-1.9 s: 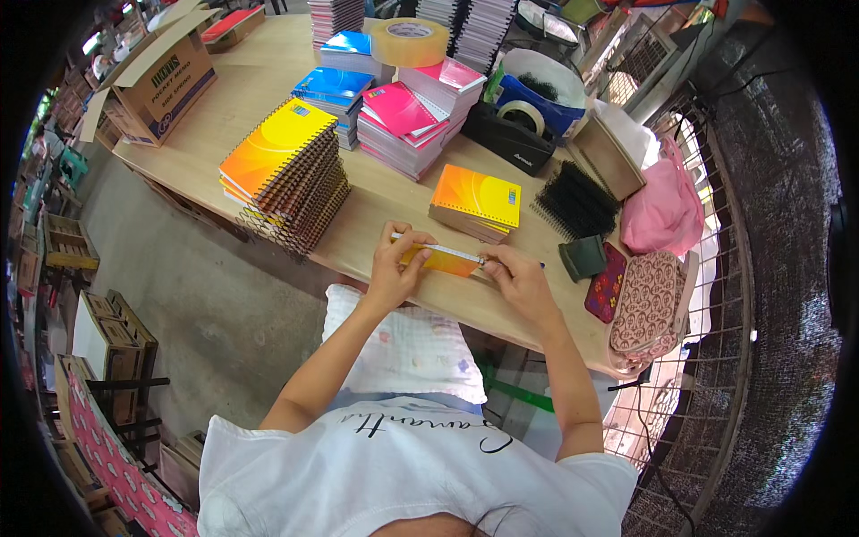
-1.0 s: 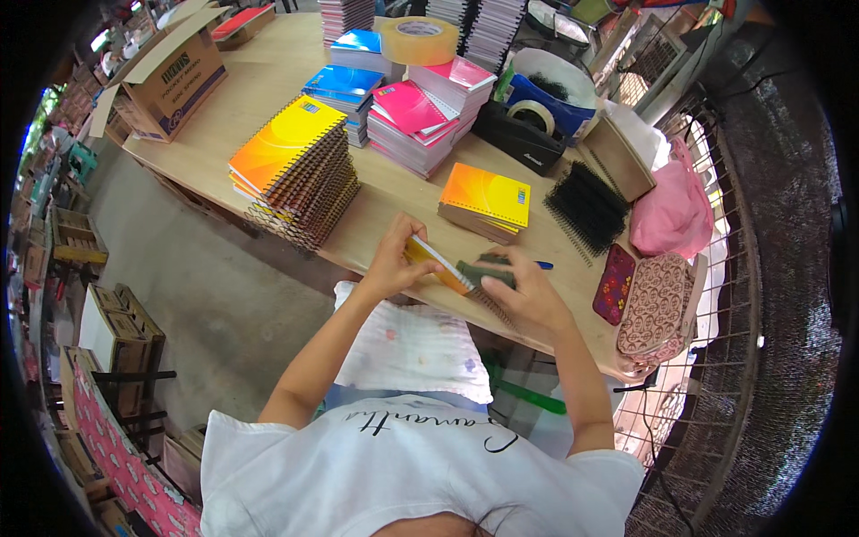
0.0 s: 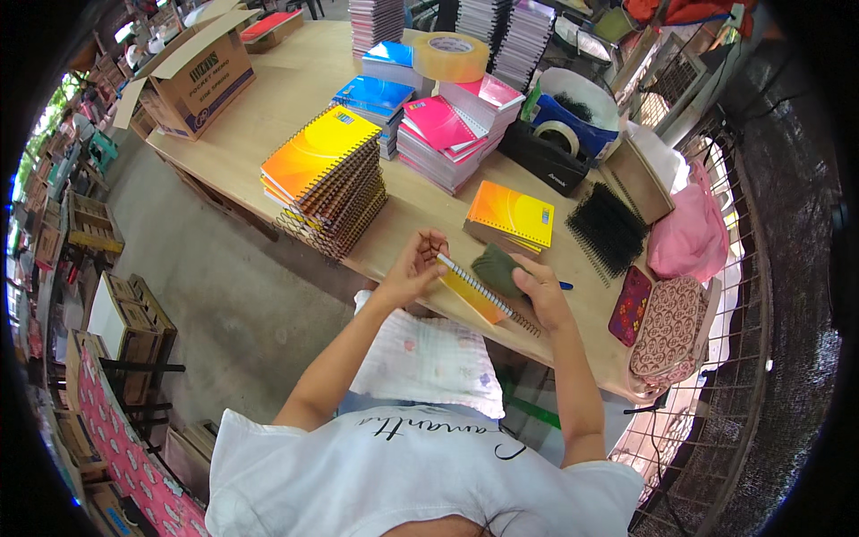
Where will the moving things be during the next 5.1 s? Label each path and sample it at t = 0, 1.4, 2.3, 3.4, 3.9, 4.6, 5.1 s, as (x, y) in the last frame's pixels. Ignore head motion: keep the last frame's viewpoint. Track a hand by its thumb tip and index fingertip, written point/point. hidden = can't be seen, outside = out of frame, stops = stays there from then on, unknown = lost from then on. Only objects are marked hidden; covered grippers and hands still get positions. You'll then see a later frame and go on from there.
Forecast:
blue-handled cutting pliers: (564, 286) (502, 283) (535, 299) (554, 319) stops
dark green rubber pad: (499, 271) (610, 279) (610, 279) (610, 279) (610, 279) (610, 279) (520, 285)
yellow-orange pocket notebook: (472, 291) (464, 308) (326, 146) stops
yellow-orange pocket notebook: (511, 213) (511, 213) (511, 213) (477, 272) (470, 279) stops
black spiral binding coil: (493, 298) (488, 304) (338, 160) hidden hidden hidden hidden
black spiral binding coil: hidden hidden hidden (560, 264) (532, 293) (533, 293) (524, 325)
left hand: (454, 274)/(446, 239) (462, 277)/(454, 214) (338, 171)/(331, 131) (444, 256)/(465, 236) (461, 271)/(456, 260) (463, 279)/(456, 264) (477, 291)/(460, 263)
right hand: (514, 269)/(494, 270) (513, 289)/(511, 258) (552, 299)/(561, 276) (556, 272)/(552, 260) (524, 292)/(521, 284) (517, 294)/(529, 269) (524, 290)/(516, 282)

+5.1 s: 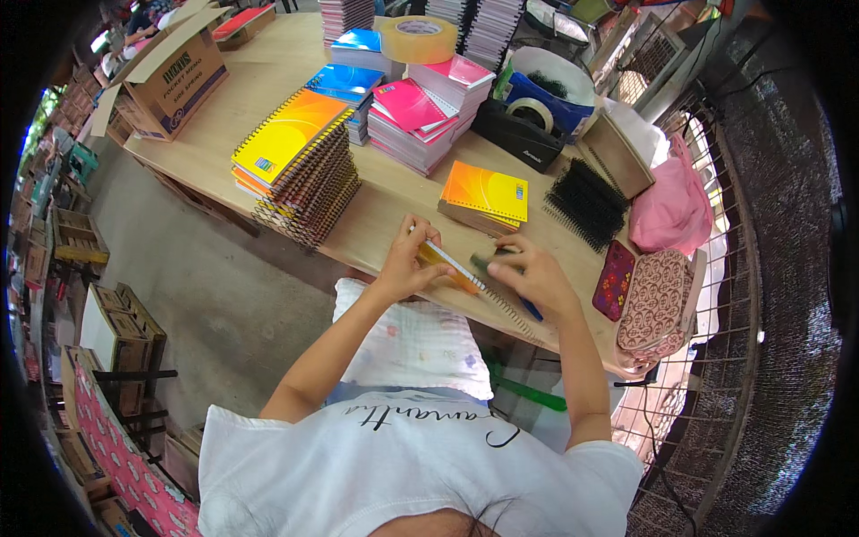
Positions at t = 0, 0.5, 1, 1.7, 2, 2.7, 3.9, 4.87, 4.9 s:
blue-handled cutting pliers: (528, 303) (528, 303) (528, 303) (528, 303) (542, 259) (490, 255) (466, 249) (510, 276) (510, 275)
dark green rubber pad: (494, 264) (488, 273) (477, 254) (578, 251) stops
yellow-orange pocket notebook: (448, 267) (454, 275) (456, 280) (463, 287) (462, 285) (460, 281) (449, 291) (282, 152) (280, 152)
black spiral binding coil: (503, 306) (499, 311) (482, 287) (488, 282) (485, 277) (485, 272) (476, 280) hidden hidden
left hand: (453, 274)/(434, 246) (458, 281)/(438, 246) (435, 256)/(426, 219) (454, 266)/(444, 211) (452, 260)/(436, 200) (450, 256)/(445, 207) (445, 251)/(432, 199) (361, 107)/(368, 108) (361, 104)/(371, 103)
right hand: (501, 271)/(492, 263) (498, 262)/(481, 267) (482, 252)/(476, 252) (531, 282)/(545, 255) (534, 273)/(549, 250) (505, 269)/(509, 229) (495, 251)/(485, 229) (507, 289)/(521, 261) (507, 287)/(522, 258)

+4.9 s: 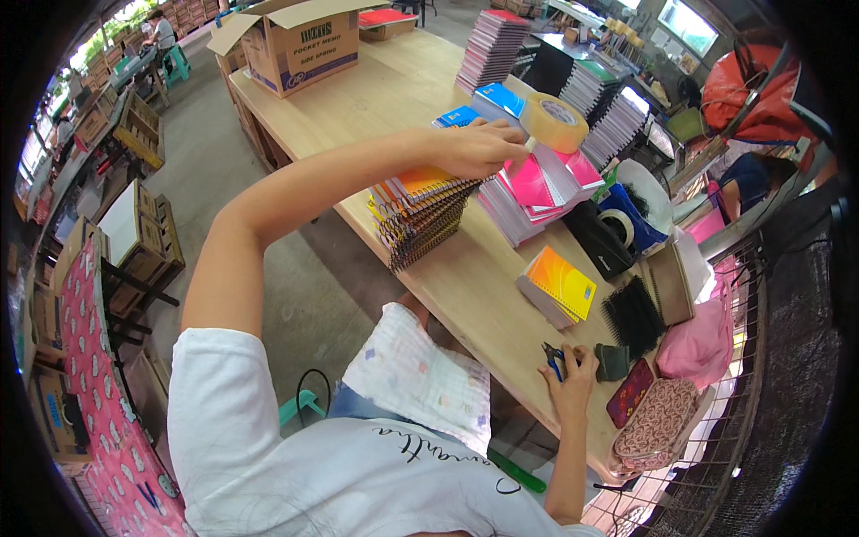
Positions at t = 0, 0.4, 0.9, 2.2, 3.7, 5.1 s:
dark green rubber pad: (612, 361) (612, 361) (612, 361) (612, 361) (612, 361) (541, 340)
yellow-orange pocket notebook: (423, 175) (438, 155) stops
yellow-orange pocket notebook: (561, 282) (561, 282) (561, 282) (511, 317) (507, 326) (502, 343)
black spiral binding coil: hidden hidden hidden hidden (558, 354) (523, 358)
left hand: (500, 165)/(508, 167) (398, 98)/(439, 132) (265, 170)/(326, 129) (504, 309)/(508, 294) (508, 322)/(503, 304) (496, 324)/(496, 286)
right hand: (545, 367)/(568, 347) (494, 195)/(519, 178) (552, 273)/(575, 258) (636, 305)/(641, 301) (548, 354)/(563, 326) (537, 344)/(532, 331)

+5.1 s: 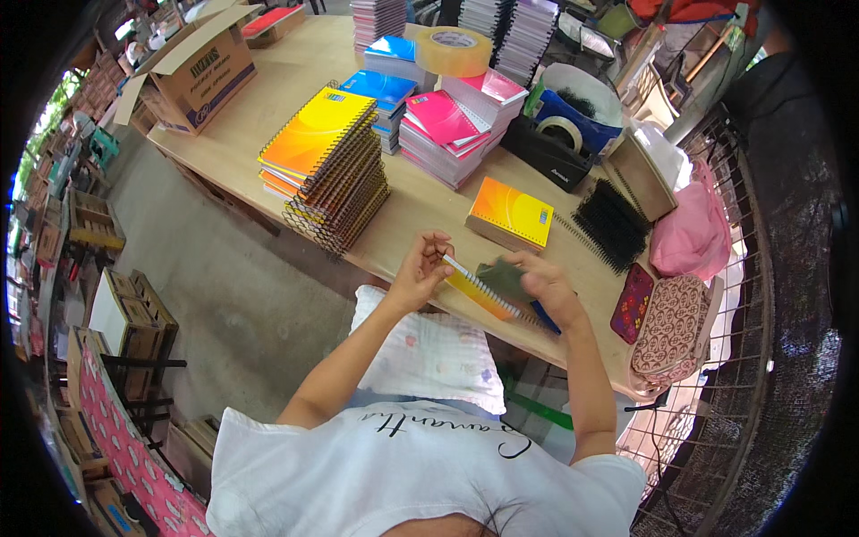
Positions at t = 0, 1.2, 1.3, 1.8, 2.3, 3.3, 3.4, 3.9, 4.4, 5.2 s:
blue-handled cutting pliers: (544, 314) (539, 277) (519, 273) (564, 263) (544, 295) (537, 303) stops
dark green rubber pad: (503, 279) (613, 281) stops
yellow-orange pocket notebook: (476, 291) (481, 306) (479, 306) (485, 269) (324, 122) (318, 125) stops
yellow-orange pocket notebook: (513, 212) (513, 212) (513, 212) (513, 212) (513, 212) (510, 209) (511, 209) (511, 211) (468, 254) (479, 268)
black spiral binding coil: (499, 301) (504, 300) (504, 301) (491, 239) hidden hidden hidden hidden hidden hidden
black spiral binding coil: hidden hidden hidden hidden hidden hidden hidden hidden (565, 261) (539, 273)
left hand: (459, 275)/(446, 236) (475, 281)/(471, 224) (475, 279)/(471, 223) (447, 253)/(452, 209) (277, 139)/(272, 118) (541, 219)/(555, 218) (541, 221)/(555, 218) (544, 215)/(558, 214) (436, 241)/(459, 217) (475, 267)/(469, 249)
right hand: (505, 283)/(498, 271) (536, 295)/(550, 260) (525, 288)/(533, 256) (557, 271)/(566, 247) (541, 304)/(553, 289) (598, 208)/(599, 203) (599, 209)/(600, 203) (597, 220)/(599, 213) (571, 268)/(566, 250) (536, 275)/(535, 263)

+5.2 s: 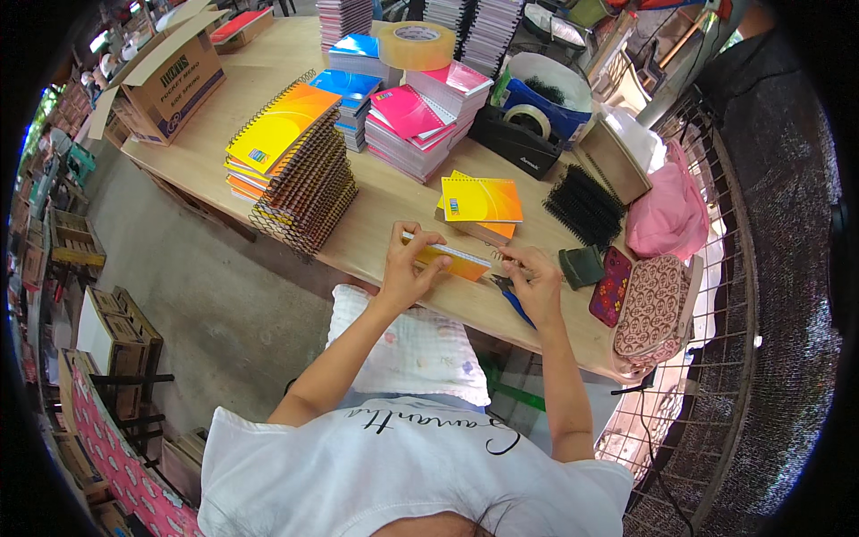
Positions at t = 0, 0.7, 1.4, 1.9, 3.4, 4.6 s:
dark green rubber pad: (581, 266) (581, 266) (581, 266) (581, 266) (485, 281) (564, 254)
yellow-orange pocket notebook: (451, 260) (450, 259) (448, 259) (451, 262) (447, 282) (464, 294)
black spiral binding coil: (511, 262) (495, 269) (498, 274) (498, 270) (486, 302) (481, 291)
left hand: (446, 259)/(439, 242) (443, 256)/(436, 244) (457, 261)/(434, 238) (457, 261)/(435, 243) (457, 288)/(435, 259) (447, 271)/(439, 228)
right hand: (509, 264)/(506, 252) (493, 271)/(494, 260) (496, 272)/(497, 265) (488, 274)/(490, 262) (484, 285)/(475, 266) (552, 264)/(563, 242)

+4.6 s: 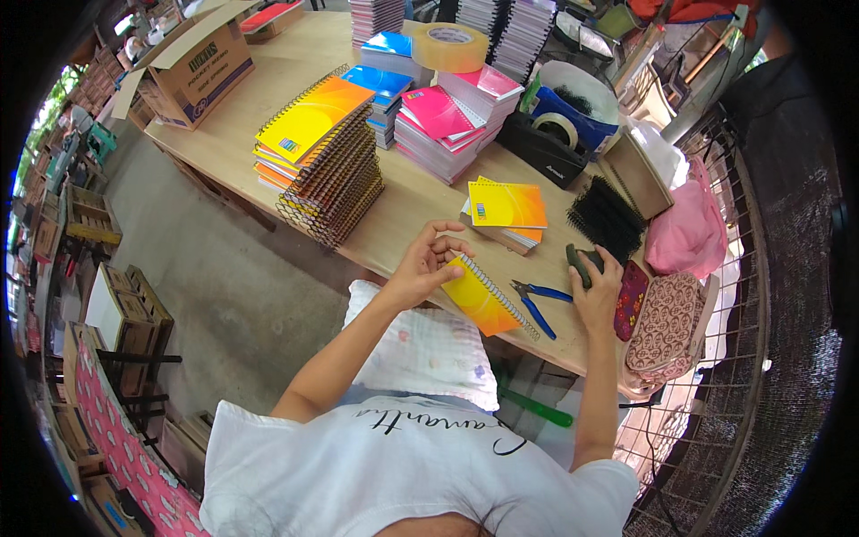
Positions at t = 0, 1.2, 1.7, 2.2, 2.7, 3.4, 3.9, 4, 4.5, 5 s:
blue-handled cutting pliers: (536, 299) (531, 276) (528, 298) stops
dark green rubber pad: (582, 263) (590, 272) (590, 272) (590, 272) (590, 272) (590, 272) (590, 272) (590, 272) (521, 278) (510, 268)
yellow-orange pocket notebook: (482, 297) (484, 293) (309, 130) (312, 119) stops
yellow-orange pocket notebook: (507, 205) (507, 205) (507, 205) (506, 205) (468, 244) (464, 271) (466, 272) (467, 271) (463, 274) (463, 281)
black spiral binding coil: (499, 295) (503, 276) hidden hidden hidden hidden hidden hidden hidden hidden
black spiral binding coil: hidden hidden hidden hidden hidden (523, 286) (520, 282) (536, 290) (517, 302) (504, 307)
left hand: (467, 273)/(461, 230) (467, 259)/(470, 214) (370, 87)/(370, 90) (476, 191)/(460, 178) (423, 236)/(443, 210) (456, 259)/(448, 246) (457, 262)/(450, 249) (459, 263)/(451, 249) (468, 279)/(448, 245) (468, 286)/(448, 251)
right hand: (570, 273)/(582, 252) (531, 282)/(529, 261) (530, 307)/(535, 285) (582, 234)/(587, 231) (595, 227)/(592, 207) (509, 289)/(507, 276) (500, 287)/(508, 275) (497, 292)/(505, 271) (530, 293)/(518, 278) (511, 274)/(500, 264)

